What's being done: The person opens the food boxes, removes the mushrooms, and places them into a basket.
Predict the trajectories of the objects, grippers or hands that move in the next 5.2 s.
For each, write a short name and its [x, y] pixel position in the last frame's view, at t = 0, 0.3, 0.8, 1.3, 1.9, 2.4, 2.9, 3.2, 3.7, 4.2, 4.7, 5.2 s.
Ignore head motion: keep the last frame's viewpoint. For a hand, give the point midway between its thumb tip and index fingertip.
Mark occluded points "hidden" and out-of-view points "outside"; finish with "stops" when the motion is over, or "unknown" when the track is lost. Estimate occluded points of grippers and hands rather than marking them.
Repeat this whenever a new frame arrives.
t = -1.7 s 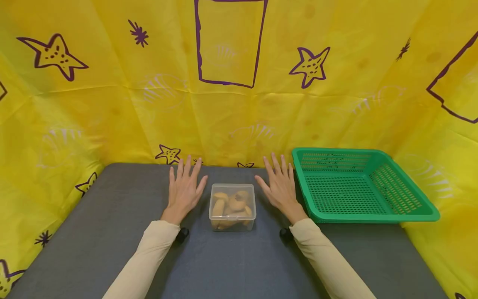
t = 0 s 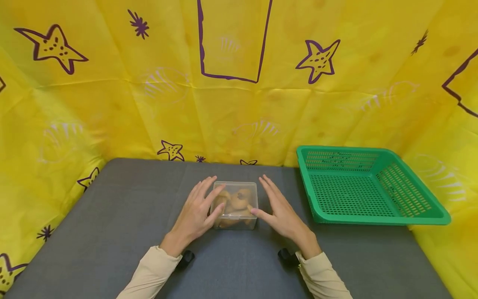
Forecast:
left hand: [221, 197] [230, 209] [233, 216] [233, 215] [234, 213] [235, 211] [236, 212] [236, 212] [235, 213] [236, 208] [236, 205] [229, 191]
right hand: [253, 194] [250, 199] [248, 204] [246, 204] unknown

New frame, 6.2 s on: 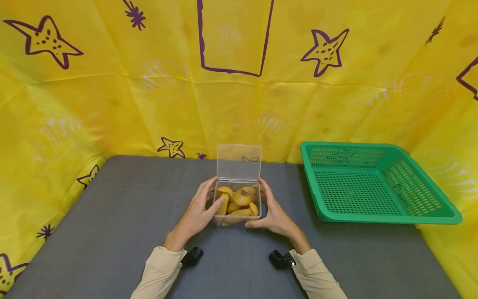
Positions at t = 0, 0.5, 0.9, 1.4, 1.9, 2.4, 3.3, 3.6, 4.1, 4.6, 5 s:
slender yellow-brown mushroom: [223, 199] [223, 199] [223, 199] [223, 199] [223, 199] [223, 199] [222, 201] [223, 201] [227, 194] [240, 187] [256, 183]
left hand: [217, 189] [219, 194] [219, 199] stops
right hand: [249, 201] [248, 202] [251, 203] [249, 196] [231, 197] [220, 197] [217, 200] [218, 203] [223, 193] [238, 185] [258, 181]

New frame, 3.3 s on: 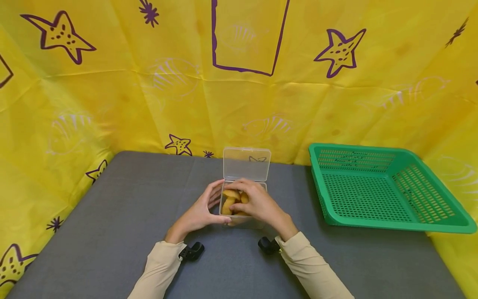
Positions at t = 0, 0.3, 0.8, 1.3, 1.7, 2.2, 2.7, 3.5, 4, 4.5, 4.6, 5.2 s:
slender yellow-brown mushroom: [229, 200] [230, 201] [235, 194] [248, 187] [265, 184] [292, 183] [320, 183] [351, 188] [350, 197] [347, 203] [346, 203] [350, 215]
right hand: [224, 199] [225, 202] [231, 193] [246, 185] [267, 182] [295, 180] [323, 182] [356, 186] [353, 196] [345, 202] stops

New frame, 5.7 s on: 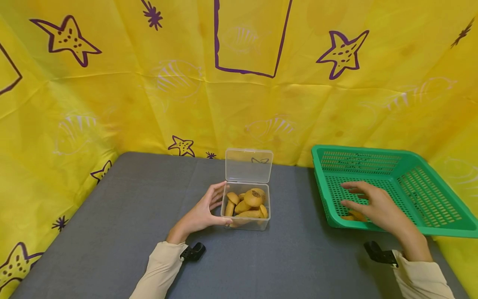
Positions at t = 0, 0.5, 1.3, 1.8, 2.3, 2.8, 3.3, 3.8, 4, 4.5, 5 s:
yellow-brown mushroom with dark-spotted cap: [249, 200] [249, 200] [249, 200] [249, 200] [249, 200] [248, 202] [251, 199] [263, 190] [273, 188] [299, 184] [325, 187]
right hand: [340, 196] [323, 192] [296, 193] [270, 199] [251, 202] [242, 203] [246, 199] [262, 190] [272, 188] [301, 184] [328, 188]

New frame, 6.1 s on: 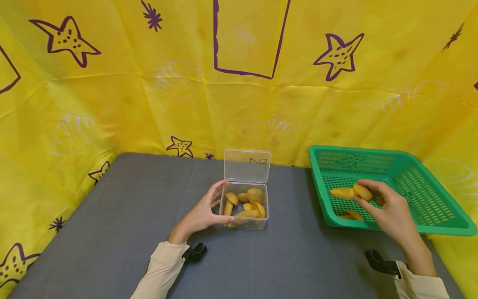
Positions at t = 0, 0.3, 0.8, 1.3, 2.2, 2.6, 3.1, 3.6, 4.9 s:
yellow-brown mushroom with dark-spotted cap: [353, 193] [348, 197] [344, 197] [341, 199] stops
right hand: [356, 193] [350, 196] [343, 197] [339, 200] [337, 195] [326, 190] [307, 194] [286, 202] [255, 211]

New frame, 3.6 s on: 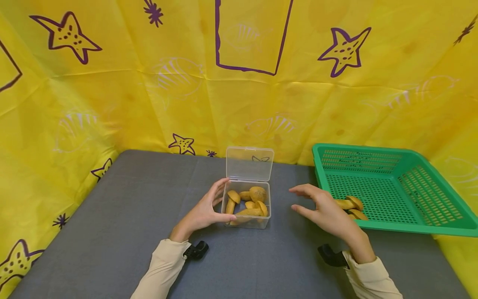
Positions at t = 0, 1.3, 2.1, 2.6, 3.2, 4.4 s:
thick-stemmed yellow-brown mushroom: [253, 211] [253, 211] [245, 205] [245, 204] [255, 194] [306, 181]
right hand: [288, 201] [257, 210] [241, 205] [239, 204] [253, 192] [309, 179]

